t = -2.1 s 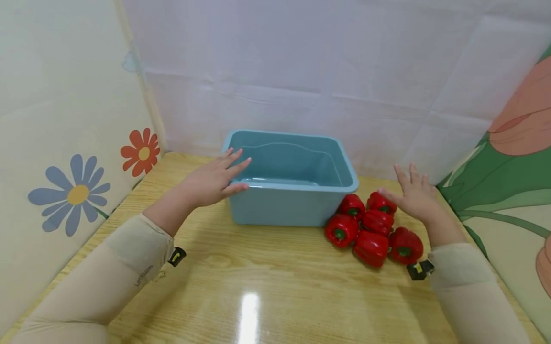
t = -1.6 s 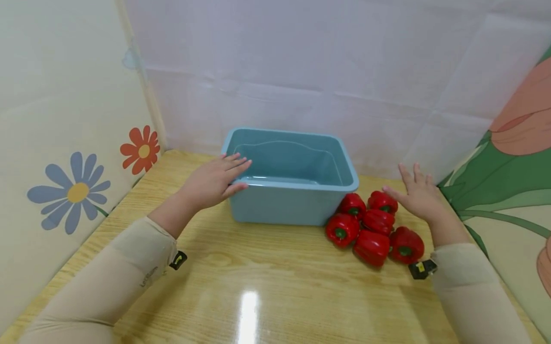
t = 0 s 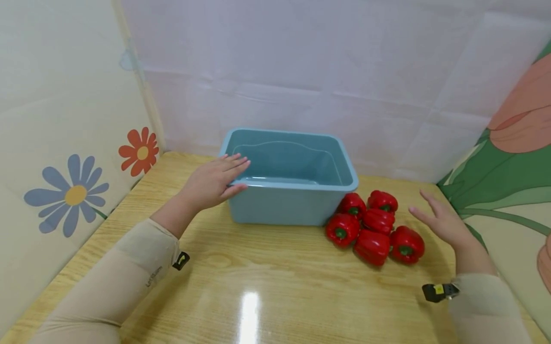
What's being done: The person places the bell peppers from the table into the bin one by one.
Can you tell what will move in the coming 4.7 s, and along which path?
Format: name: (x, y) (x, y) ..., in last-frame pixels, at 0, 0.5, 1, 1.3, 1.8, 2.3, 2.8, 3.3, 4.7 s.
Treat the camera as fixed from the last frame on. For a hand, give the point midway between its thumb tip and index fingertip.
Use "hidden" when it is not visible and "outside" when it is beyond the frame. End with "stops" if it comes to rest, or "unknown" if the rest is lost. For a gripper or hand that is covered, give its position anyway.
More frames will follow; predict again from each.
red bell pepper: (407, 245) (407, 245) (407, 245) (406, 245) (408, 245) (408, 245) (408, 243) (412, 236) (404, 197)
right hand: (407, 199) (407, 212) (402, 230) (400, 235) (399, 239) (400, 239) (402, 237) (407, 230) (400, 193)

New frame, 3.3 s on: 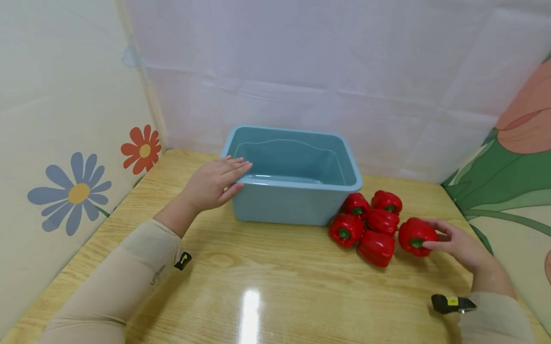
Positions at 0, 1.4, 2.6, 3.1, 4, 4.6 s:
red bell pepper: (418, 237) (409, 198) (385, 165) (374, 158) (350, 159) (338, 159)
right hand: (412, 231) (405, 193) (379, 159) (367, 153) (342, 153) (330, 154)

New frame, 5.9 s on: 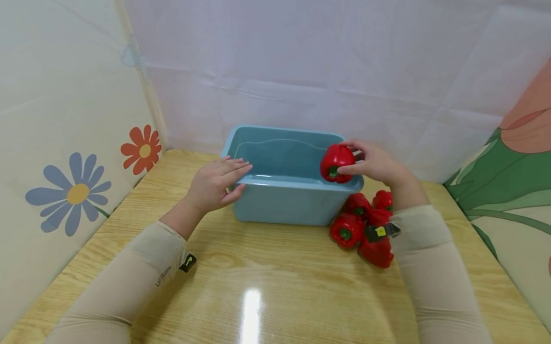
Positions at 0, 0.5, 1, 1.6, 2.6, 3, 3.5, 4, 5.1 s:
red bell pepper: (337, 163) (338, 163) (338, 172) (289, 181) stops
right hand: (329, 158) (330, 158) (332, 155) (340, 157) (365, 167) (373, 177) (372, 196) (373, 211) (377, 235)

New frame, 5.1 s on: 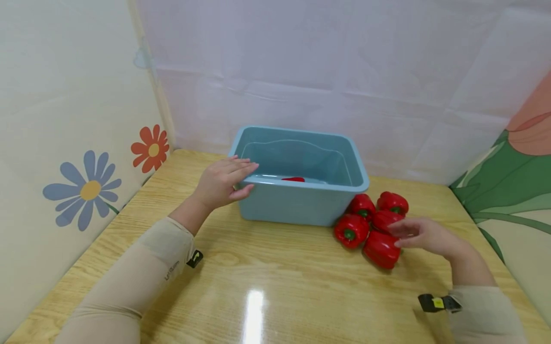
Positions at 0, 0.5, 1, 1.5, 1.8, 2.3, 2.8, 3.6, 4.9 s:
red bell pepper: (381, 250) (382, 252) (380, 252) (380, 249) (380, 248) (380, 248) (380, 248) (381, 248) (390, 222)
right hand: (382, 235) (384, 244) (379, 248) (377, 243) (377, 243) (374, 246) (374, 249) (375, 250) (385, 222)

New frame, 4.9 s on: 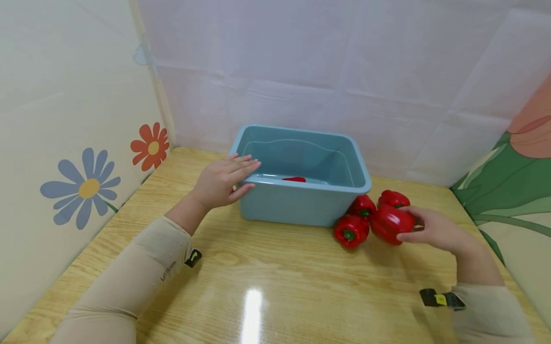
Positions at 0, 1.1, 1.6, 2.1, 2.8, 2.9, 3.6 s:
red bell pepper: (393, 224) (400, 188) (399, 173) (394, 165) (381, 157) (378, 155) (359, 151)
right hand: (387, 223) (395, 189) (393, 176) (388, 167) (374, 159) (371, 158) (354, 154)

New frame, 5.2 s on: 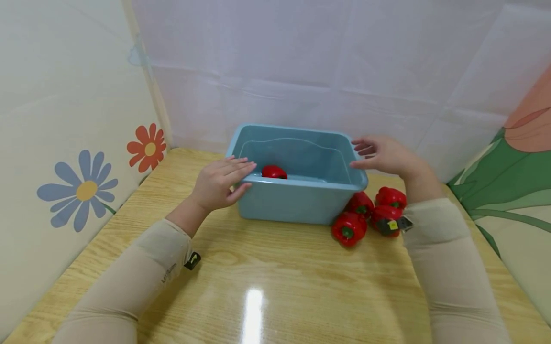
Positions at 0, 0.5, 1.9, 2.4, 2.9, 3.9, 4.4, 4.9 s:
right hand: (341, 154) (342, 157) (374, 179) (385, 193) (389, 204) (383, 214) stops

